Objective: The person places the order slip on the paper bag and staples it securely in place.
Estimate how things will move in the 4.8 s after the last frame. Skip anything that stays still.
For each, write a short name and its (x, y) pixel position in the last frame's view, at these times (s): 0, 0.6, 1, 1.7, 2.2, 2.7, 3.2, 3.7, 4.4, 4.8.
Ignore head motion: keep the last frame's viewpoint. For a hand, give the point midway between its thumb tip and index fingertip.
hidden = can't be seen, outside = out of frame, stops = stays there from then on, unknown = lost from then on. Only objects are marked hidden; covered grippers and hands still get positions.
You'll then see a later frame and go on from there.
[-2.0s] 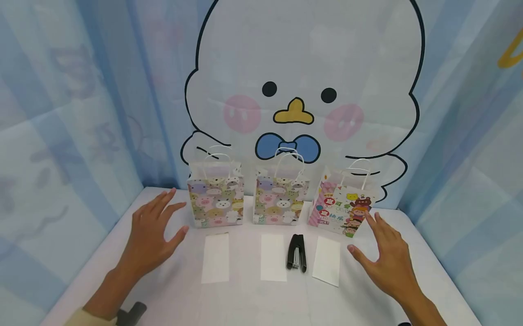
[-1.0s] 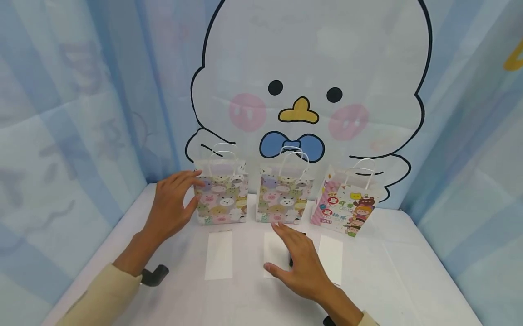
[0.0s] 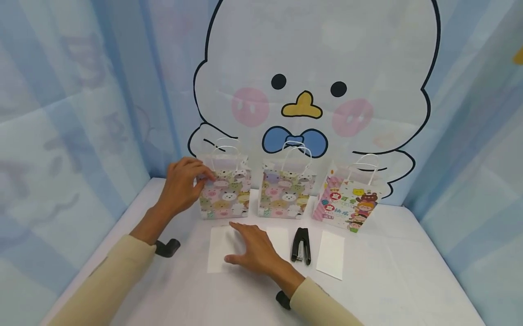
white paper order slip: (221, 250) (221, 250) (222, 250) (223, 249) (225, 247) (224, 221) (226, 204) (224, 197) (224, 194) (224, 189)
right hand: (230, 238) (226, 242) (226, 241) (228, 242) (228, 241) (226, 220) (229, 202) (228, 195) (233, 197) (253, 209)

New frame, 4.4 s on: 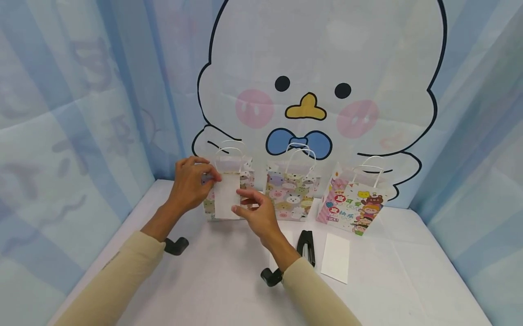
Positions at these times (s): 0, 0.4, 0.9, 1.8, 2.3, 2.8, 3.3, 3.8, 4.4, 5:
black stapler: (306, 247) (306, 247) (306, 247) (304, 246) (301, 245) (300, 245) (298, 243) (289, 233) (269, 222) (248, 201)
right hand: (237, 199) (257, 211) (283, 226) (296, 240) (293, 241) (294, 241) (297, 242) (286, 232) (267, 224) (248, 205)

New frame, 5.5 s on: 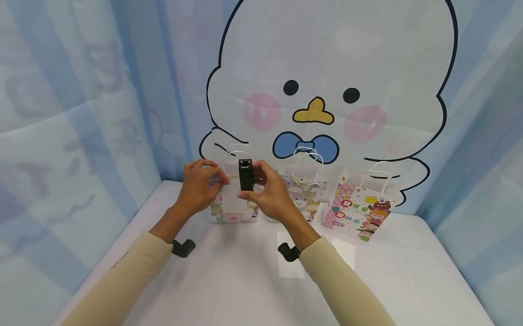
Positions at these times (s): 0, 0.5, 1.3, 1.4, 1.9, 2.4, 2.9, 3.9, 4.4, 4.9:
black stapler: (246, 176) (238, 166) (234, 168) (234, 168) (235, 173) (234, 173) (234, 173) (277, 194) (301, 215) (322, 228)
left hand: (228, 183) (228, 182) (228, 182) (228, 182) (228, 182) (228, 182) (228, 181) (228, 182) (226, 180) (236, 174)
right hand: (244, 182) (236, 172) (234, 175) (233, 176) (234, 181) (233, 181) (234, 178) (277, 196) (299, 216) (319, 227)

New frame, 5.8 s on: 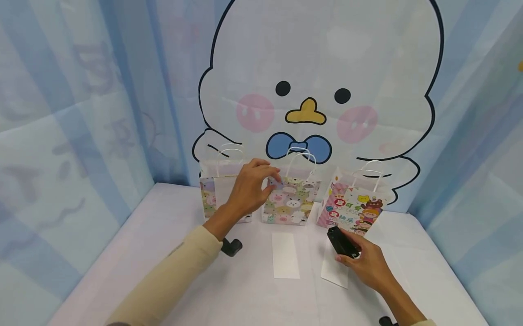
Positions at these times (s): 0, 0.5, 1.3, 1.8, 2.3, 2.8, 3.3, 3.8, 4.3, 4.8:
black stapler: (343, 243) (361, 254) (366, 259) (372, 261) stops
right hand: (338, 241) (356, 251) (363, 258) (356, 250) (331, 246) (304, 246) (287, 248) (283, 248) stops

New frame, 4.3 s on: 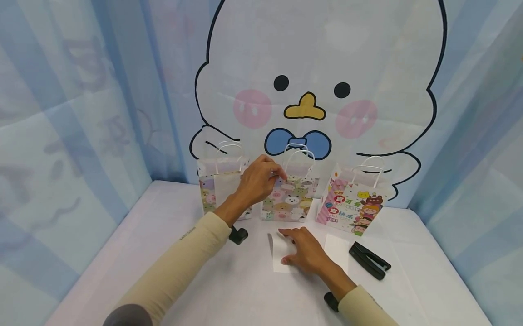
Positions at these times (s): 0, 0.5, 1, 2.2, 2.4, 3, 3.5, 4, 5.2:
white paper order slip: (284, 252) (285, 251) (292, 246) (293, 209) (293, 204) (288, 201) (290, 195) stops
right hand: (281, 244) (282, 244) (291, 234) (296, 206) (298, 199) (295, 195) (304, 201) (331, 223) (358, 253)

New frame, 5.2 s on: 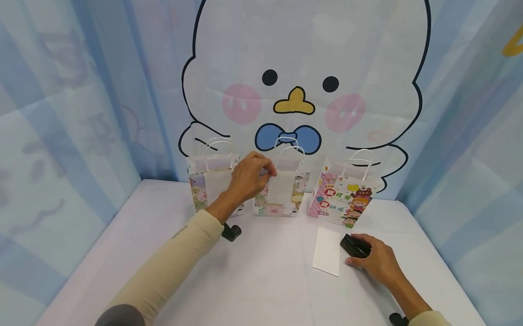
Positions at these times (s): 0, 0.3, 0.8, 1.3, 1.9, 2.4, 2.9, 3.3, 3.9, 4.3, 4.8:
black stapler: (356, 247) (356, 246) (349, 238) (329, 224) (306, 204) (295, 181) (288, 163) (287, 160) (282, 166) (281, 166) (294, 160)
right hand: (349, 245) (350, 246) (344, 237) (326, 223) (303, 207) (293, 186) (287, 170) (284, 166) (279, 173) (279, 172) (290, 166)

